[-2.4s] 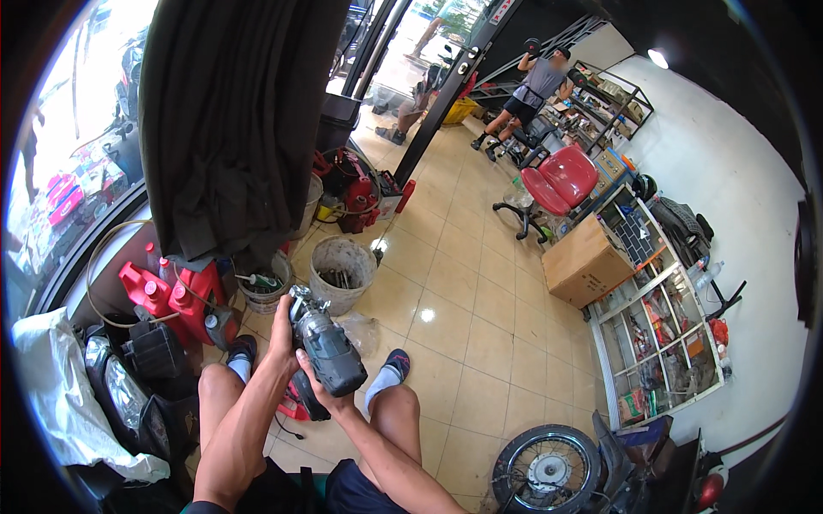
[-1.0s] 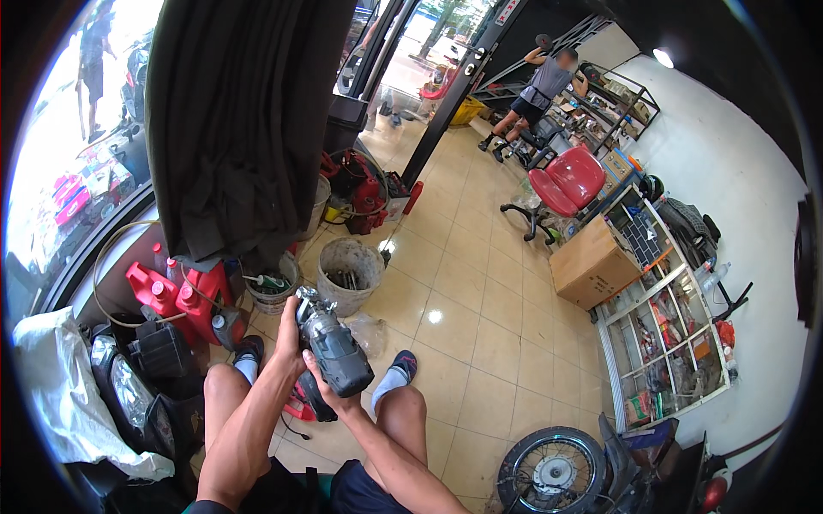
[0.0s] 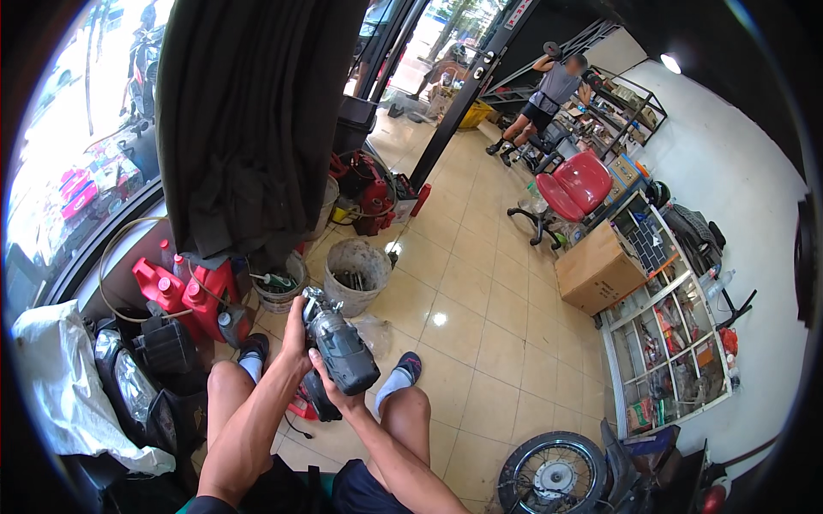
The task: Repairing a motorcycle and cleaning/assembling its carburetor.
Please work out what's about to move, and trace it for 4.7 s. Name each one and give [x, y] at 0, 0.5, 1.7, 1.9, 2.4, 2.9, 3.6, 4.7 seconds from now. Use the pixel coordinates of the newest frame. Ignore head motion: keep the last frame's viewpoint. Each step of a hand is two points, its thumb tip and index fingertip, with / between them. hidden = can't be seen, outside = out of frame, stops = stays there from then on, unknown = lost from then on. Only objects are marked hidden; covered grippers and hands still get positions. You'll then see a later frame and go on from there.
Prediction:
grey cordless impact wrench: [342, 353] [341, 354] [329, 358] [328, 358] [328, 358] [328, 358] [325, 364] [324, 357]
right hand: [312, 352]/[321, 349] [310, 354]/[318, 351] [298, 361]/[307, 355] stops

